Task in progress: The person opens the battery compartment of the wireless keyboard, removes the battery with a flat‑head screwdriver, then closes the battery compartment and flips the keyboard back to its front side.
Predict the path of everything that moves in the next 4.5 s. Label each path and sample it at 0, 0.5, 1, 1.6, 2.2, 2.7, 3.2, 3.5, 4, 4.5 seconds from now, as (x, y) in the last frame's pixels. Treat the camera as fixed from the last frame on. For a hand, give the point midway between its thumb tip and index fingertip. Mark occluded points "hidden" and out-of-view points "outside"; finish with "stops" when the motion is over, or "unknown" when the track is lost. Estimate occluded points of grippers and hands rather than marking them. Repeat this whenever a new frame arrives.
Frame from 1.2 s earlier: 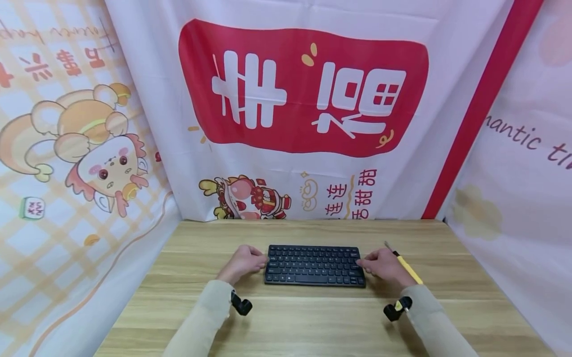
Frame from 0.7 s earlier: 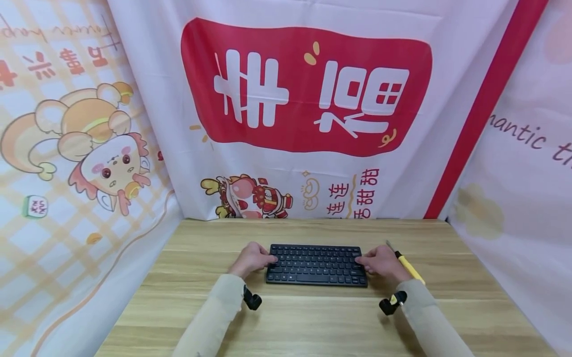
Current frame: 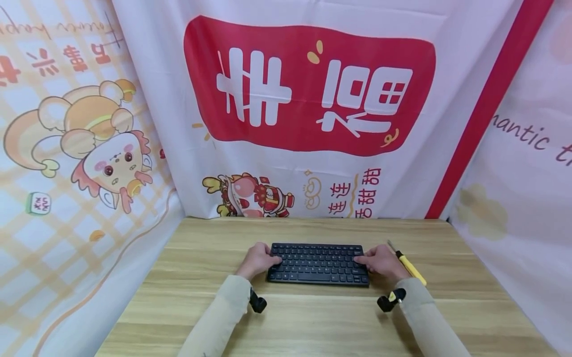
black wireless keyboard: (318, 264) (318, 262) (319, 258) (317, 258) (316, 256) (307, 239) (289, 217) (284, 228) (288, 235) (304, 236)
left hand: (272, 258) (272, 257) (302, 252) (330, 259) (324, 253) (310, 233) (284, 211) (272, 218) (269, 224) (256, 222)
right hand: (355, 261) (354, 258) (357, 250) (352, 247) (350, 243) (351, 226) (335, 242) (326, 250) (326, 250) (345, 241)

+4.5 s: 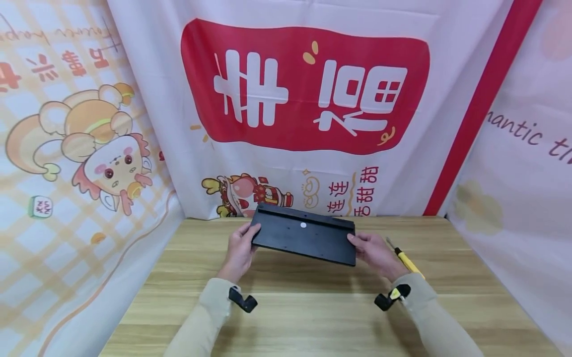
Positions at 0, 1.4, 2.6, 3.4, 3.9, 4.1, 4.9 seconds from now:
black wireless keyboard: (303, 235) (314, 264) stops
black battery cover: (342, 224) (342, 224) (342, 224) (344, 251) stops
left hand: (255, 222) (265, 266) (264, 255) (268, 252) stops
right hand: (343, 238) (351, 261) (348, 253) (337, 251) stops

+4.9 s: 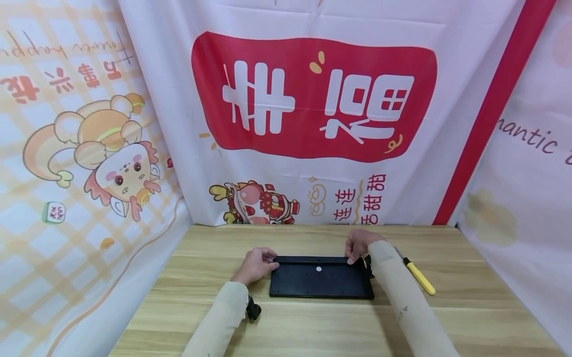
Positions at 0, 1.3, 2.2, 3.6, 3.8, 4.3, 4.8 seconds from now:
black battery cover: (352, 259) (355, 245) (352, 250) stops
right hand: (345, 260) (354, 246) (351, 249) (410, 268) (410, 274) (406, 272) (407, 270)

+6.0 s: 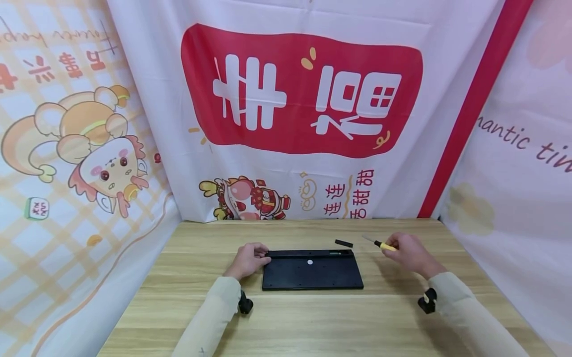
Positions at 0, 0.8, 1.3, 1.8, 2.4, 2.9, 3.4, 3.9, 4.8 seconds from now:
yellow-handled screwdriver: (391, 249) (371, 257) (367, 257) (356, 248) (349, 244) (347, 245) (346, 244) (360, 243) (371, 252)
right hand: (379, 249) (363, 259) (358, 259) (354, 248) (348, 244) (345, 242) (343, 239) (355, 245) (361, 254)

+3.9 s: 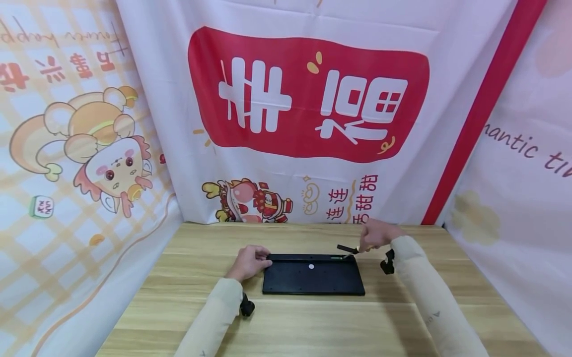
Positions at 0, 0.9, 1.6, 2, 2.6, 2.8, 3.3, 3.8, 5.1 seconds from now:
yellow-handled screwdriver: (364, 249) (374, 258) (378, 257) (386, 254) (395, 257) (395, 259) (393, 264) (393, 266) hidden
right hand: (358, 250) (364, 260) (366, 259) (377, 256) (389, 261) (389, 262) (385, 265) (385, 266) (343, 254)

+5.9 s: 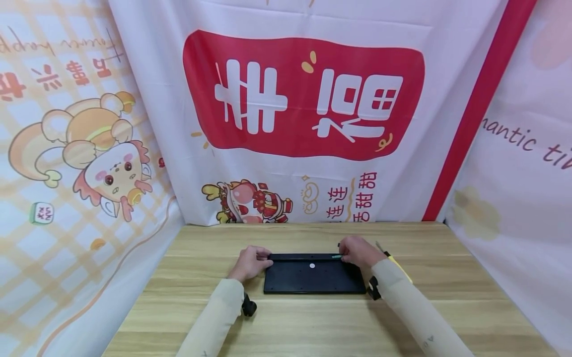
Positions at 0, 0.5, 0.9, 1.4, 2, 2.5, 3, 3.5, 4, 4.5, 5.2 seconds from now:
green battery: (338, 256) (338, 256) (341, 251) (327, 241) (321, 245) stops
right hand: (337, 257) (339, 258) (343, 252) (327, 242) (321, 246) (322, 247) (332, 240) (343, 241) (343, 247) stops

